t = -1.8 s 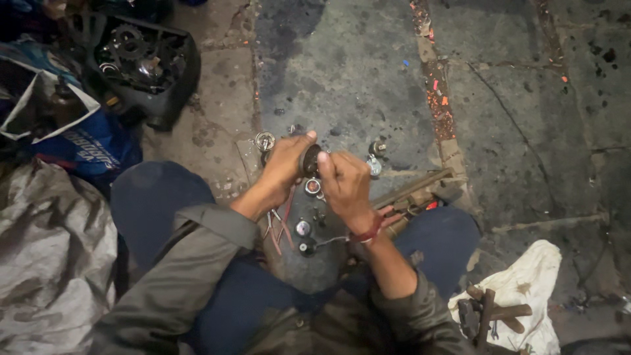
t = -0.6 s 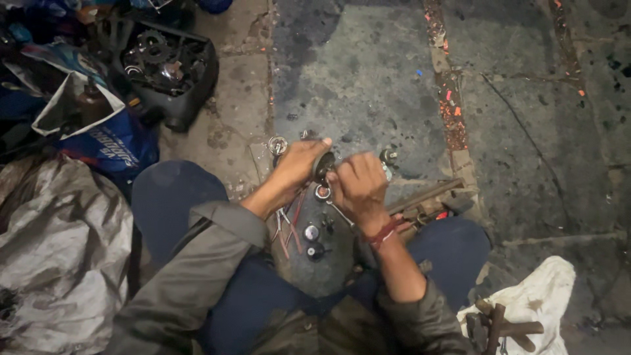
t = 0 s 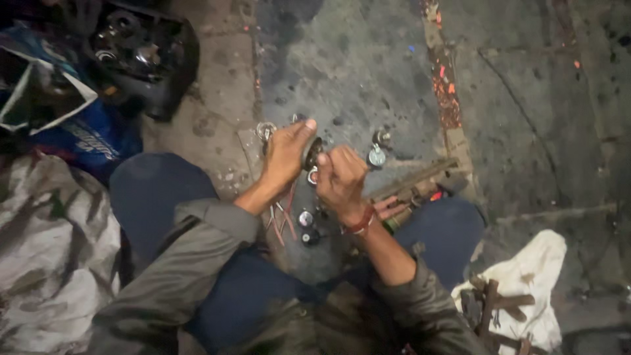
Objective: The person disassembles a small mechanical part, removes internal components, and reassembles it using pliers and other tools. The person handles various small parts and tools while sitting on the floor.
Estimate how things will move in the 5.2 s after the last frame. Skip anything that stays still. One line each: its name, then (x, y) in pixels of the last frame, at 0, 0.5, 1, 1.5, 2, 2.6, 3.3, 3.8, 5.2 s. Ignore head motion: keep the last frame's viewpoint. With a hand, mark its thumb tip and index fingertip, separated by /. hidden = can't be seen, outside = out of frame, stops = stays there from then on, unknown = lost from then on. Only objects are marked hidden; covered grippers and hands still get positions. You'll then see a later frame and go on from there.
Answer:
round dark metal cap assembly: (312, 154) (320, 155) (312, 154) (307, 135) (283, 110) (284, 109) (288, 117) (307, 132) (316, 157)
pliers with reddish handles: (281, 219) (281, 219) (281, 219) (281, 219) (277, 209) (271, 216) (358, 160) (382, 158) (349, 217)
left hand: (311, 123)/(306, 146) (317, 131)/(312, 140) (313, 126)/(317, 143) (298, 102)/(307, 123) (266, 83)/(284, 101) (269, 83)/(286, 108) (281, 85)/(290, 111) (306, 100)/(302, 125) (331, 134)/(313, 139)
right hand: (324, 151)/(332, 167) (335, 145)/(329, 167) (321, 157)/(334, 163) (324, 157)/(337, 140) (283, 244)/(279, 204) (271, 213)/(272, 218) (347, 208)/(348, 169) (399, 193)/(399, 151) (368, 240)/(348, 218)

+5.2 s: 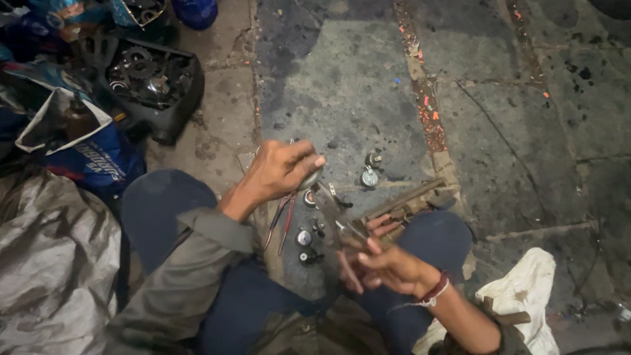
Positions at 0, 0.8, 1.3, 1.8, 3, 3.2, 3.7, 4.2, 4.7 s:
round dark metal cap assembly: (310, 177) (306, 167) (294, 151) (286, 143) (281, 140) (274, 140) (279, 139) (280, 141) (284, 142)
pliers with reddish handles: (339, 229) (356, 181) (324, 202) (277, 255) stops
tiny dark metal insert: hidden hidden hidden hidden hidden (318, 171) (363, 171) (366, 168) (357, 162)
left hand: (322, 157)/(306, 162) (310, 140)/(307, 164) (289, 129)/(291, 152) (273, 122)/(289, 141) (267, 117)/(278, 138) (260, 116)/(273, 137) (265, 115)/(279, 134) stops
right hand: (361, 256)/(342, 236) (380, 201)/(380, 166) (320, 216)/(323, 210) (279, 264)/(288, 263) (312, 208)/(315, 209) (320, 169)/(319, 168) (372, 174)/(364, 159) (384, 176)/(364, 162) (366, 171)/(355, 156)

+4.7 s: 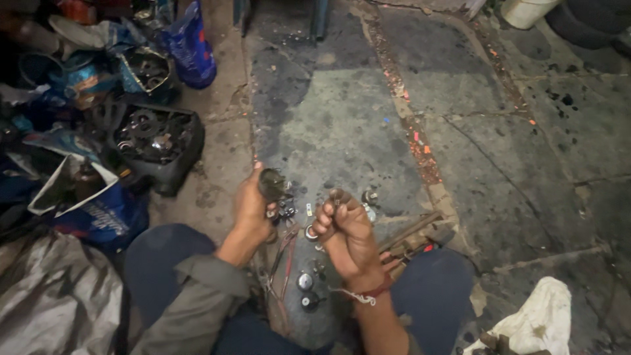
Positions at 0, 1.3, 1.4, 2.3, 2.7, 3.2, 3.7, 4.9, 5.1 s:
round dark metal cap assembly: (272, 184) (291, 195) (287, 195) (282, 207) (296, 205) (301, 216) stops
tiny dark metal insert: (335, 201) (292, 206) (297, 206) (338, 193) (326, 199) (310, 208) (311, 210) (307, 214) (307, 215)
left hand: (258, 163)/(269, 180) (282, 172)/(290, 189) (280, 171)/(288, 189) (281, 172)/(288, 192) (297, 179)/(301, 199) (309, 191)/(314, 211) (309, 192)/(312, 212) (309, 192)/(318, 208) (309, 192)/(318, 208)
right hand: (344, 208)/(334, 195) (292, 212)/(295, 200) (300, 212)/(302, 202) (343, 193)/(342, 189) (334, 200)/(333, 192) (311, 214)/(311, 206) stops

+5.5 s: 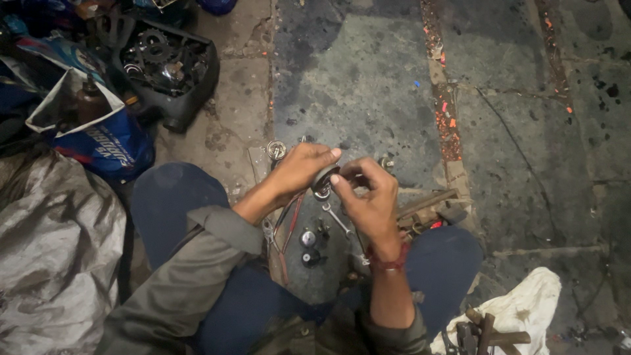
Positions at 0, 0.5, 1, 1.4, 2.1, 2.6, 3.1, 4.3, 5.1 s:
right hand: (335, 176)/(343, 172) (324, 179)/(332, 165) (322, 182)/(326, 173) (332, 184)/(331, 166) (366, 172)/(366, 164) (346, 176)/(346, 169) (348, 173)/(349, 169) (340, 181)/(343, 174) (335, 177)/(335, 168)

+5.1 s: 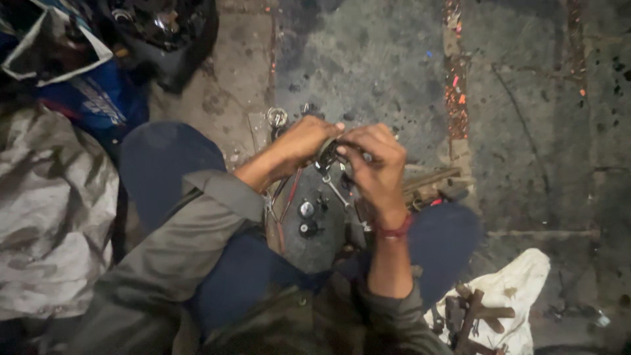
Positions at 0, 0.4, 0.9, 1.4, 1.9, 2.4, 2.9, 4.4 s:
round dark metal cap assembly: (326, 151) (327, 147) (327, 137) (316, 119) (320, 118) (314, 114) stops
tiny dark metal insert: (337, 146) (335, 141) (339, 137) (344, 133) (338, 135) (332, 137) (335, 134) (330, 135)
left hand: (341, 126)/(341, 145) (339, 123)/(331, 141) (334, 108)/(321, 125) (315, 86)/(318, 112) (320, 87)/(321, 116) (310, 83)/(316, 111) (313, 85)/(319, 110) (313, 87)/(313, 109)
right hand: (342, 148)/(344, 138) (340, 143)/(345, 137) (332, 141)/(341, 133) (345, 137)/(351, 123) (341, 137)/(345, 128) (336, 139)/(340, 130) (339, 138)/(347, 125) (335, 137)/(341, 138)

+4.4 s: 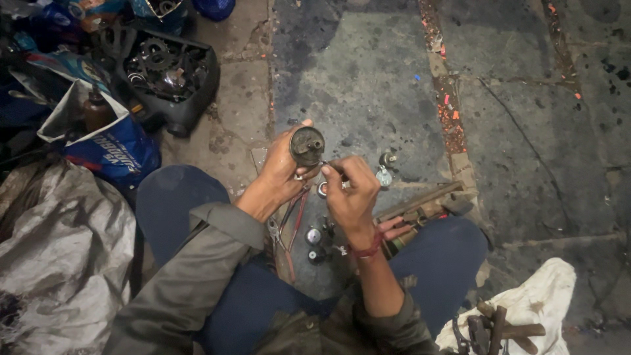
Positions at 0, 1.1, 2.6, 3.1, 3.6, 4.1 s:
round dark metal cap assembly: (307, 146) (317, 158) (319, 159) (318, 160) (199, 92) (219, 97)
left hand: (305, 122)/(306, 142) (320, 134)/(325, 148) (320, 136)/(318, 150) (320, 138)/(322, 154) (180, 75)/(200, 88) (197, 71)/(213, 81)
right hand: (326, 165)/(333, 166) (322, 170)/(333, 148) (322, 167)/(330, 151) (320, 167)/(328, 148) (306, 178)/(310, 168) (282, 182)/(291, 169)

